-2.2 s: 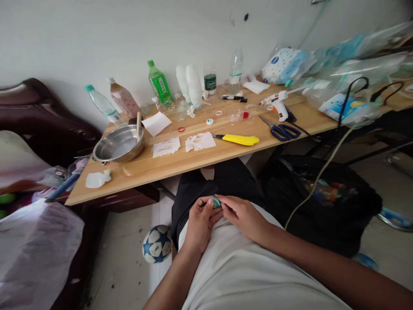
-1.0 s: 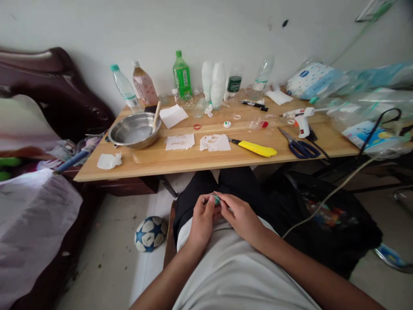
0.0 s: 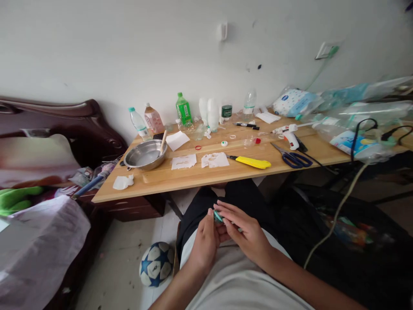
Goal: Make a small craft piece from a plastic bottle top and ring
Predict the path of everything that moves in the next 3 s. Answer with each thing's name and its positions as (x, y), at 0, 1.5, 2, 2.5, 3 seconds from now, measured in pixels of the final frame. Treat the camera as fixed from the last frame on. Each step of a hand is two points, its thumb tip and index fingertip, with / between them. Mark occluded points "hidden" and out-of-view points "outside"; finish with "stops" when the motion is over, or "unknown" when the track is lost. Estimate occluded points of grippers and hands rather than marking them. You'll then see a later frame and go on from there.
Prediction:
teal bottle cap: (218, 216) (223, 229) hidden hidden hidden
cut bottle neck with teal ring: hidden (225, 235) (226, 230) (220, 207) hidden
left hand: (213, 209)/(230, 217) (228, 231)/(242, 257) (225, 224)/(232, 244) (220, 211)/(229, 214) (225, 205)/(227, 198)
right hand: (225, 220)/(214, 212) (232, 234)/(220, 232) unknown

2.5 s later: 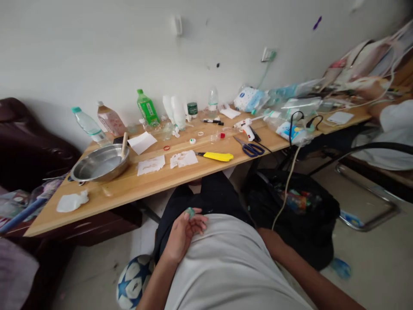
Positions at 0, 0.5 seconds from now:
left hand: (190, 216)/(199, 217) (195, 209)/(198, 201)
right hand: (249, 242)/(251, 236) (201, 222)/(187, 210)

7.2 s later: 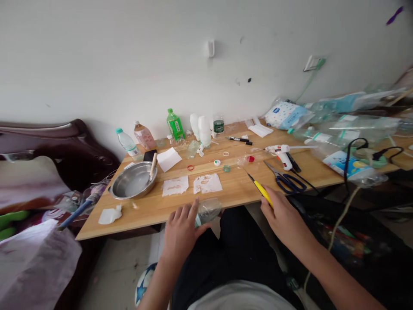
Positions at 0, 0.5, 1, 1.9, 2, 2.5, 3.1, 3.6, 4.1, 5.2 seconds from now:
clear plastic bottle with white and teal label: (200, 215) (195, 207) (200, 208) (199, 212) (199, 213) (200, 213) (201, 209) (201, 209) (202, 210) (209, 209)
yellow utility knife: (262, 191) (240, 230) (232, 222) (224, 211) (223, 212) (229, 223) (229, 214) (227, 214) (228, 213) (257, 235)
left hand: (206, 224)/(197, 200) (205, 212)/(202, 193) (210, 216)/(204, 195) (212, 217)/(209, 191) (213, 218)/(209, 191) (214, 217)/(209, 194) (212, 212)/(209, 189) (213, 213)/(209, 190) (217, 213)/(207, 192) (221, 212)/(214, 190)
right hand: (262, 200)/(258, 186) (237, 235)/(231, 223) (239, 240)/(230, 217) (236, 231)/(226, 212) (238, 233)/(227, 212) (244, 246)/(231, 221) (241, 236)/(230, 214) (239, 234)/(228, 212) (239, 234)/(229, 212) (250, 243)/(234, 215)

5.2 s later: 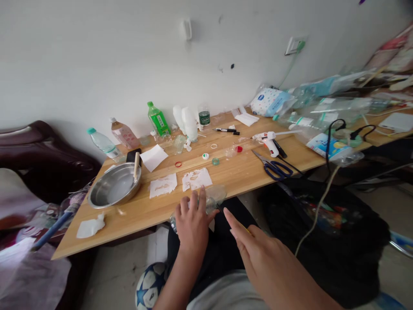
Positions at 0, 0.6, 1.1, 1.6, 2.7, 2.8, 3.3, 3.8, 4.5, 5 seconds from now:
clear plastic bottle with white and teal label: (199, 208) (200, 208) (201, 208) (207, 222) (207, 244) (209, 247) (212, 257) (212, 258) (215, 251) (219, 252)
yellow utility knife: (248, 231) (238, 219) (237, 220) (234, 231) (237, 251) (239, 254) (243, 266) (244, 264) (253, 254) (260, 257)
left hand: (212, 208)/(203, 187) (213, 210)/(205, 190) (214, 210)/(206, 190) (217, 220)/(217, 203) (211, 239)/(203, 218) (211, 238)/(204, 223) (211, 248)/(205, 235) (211, 249)/(206, 237) (220, 261)/(211, 236) (223, 264)/(214, 237)
right hand: (242, 238)/(224, 212) (246, 238)/(224, 211) (245, 235)/(224, 210) (244, 239)/(227, 223) (248, 262)/(235, 242) (253, 265)/(237, 244) (257, 277)/(237, 255) (258, 277)/(237, 255) (259, 259)/(242, 242) (264, 260)/(250, 247)

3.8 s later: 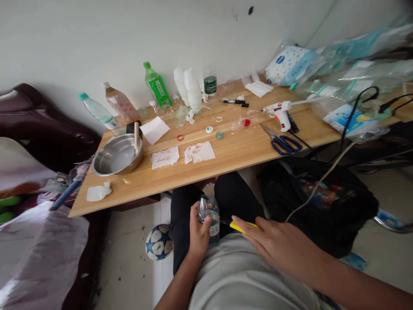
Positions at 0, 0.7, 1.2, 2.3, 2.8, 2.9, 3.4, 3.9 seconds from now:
clear plastic bottle with white and teal label: (210, 221) (213, 216) (216, 217) (219, 228) (220, 237) (219, 237) (217, 223) (218, 226)
yellow utility knife: (239, 226) (249, 219) (254, 221) (258, 227) (257, 227) (256, 228) (255, 232) (258, 227)
left hand: (209, 214)/(205, 204) (217, 224)/(210, 205) (220, 226)/(212, 205) (220, 245)/(221, 223) (216, 251)/(227, 237) (213, 253)/(230, 240) (227, 243)/(208, 209) (227, 240)/(219, 225)
right hand: (251, 236)/(234, 219) (253, 223)/(239, 209) (258, 224)/(246, 213) (261, 229)/(248, 219) (261, 229)/(249, 219) (261, 230)/(248, 220) (260, 236)/(251, 221) (263, 230)/(250, 218)

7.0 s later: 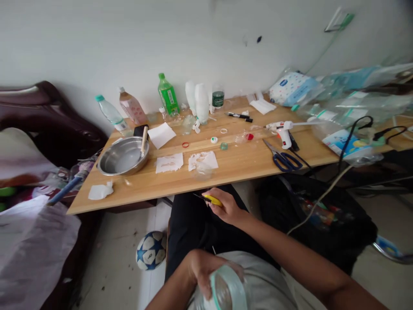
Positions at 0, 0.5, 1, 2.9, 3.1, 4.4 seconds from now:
clear plastic bottle with white and teal label: (224, 293) hidden hidden (227, 110) stops
clear dome-shaped bottle top piece: (204, 169) (204, 169) (204, 169) (204, 169) (204, 169) (193, 190)
yellow utility knife: (212, 200) (233, 180) (251, 163) (253, 114) stops
blue-handled scissors: (283, 158) (283, 158) (283, 158) hidden (271, 152) (271, 207)

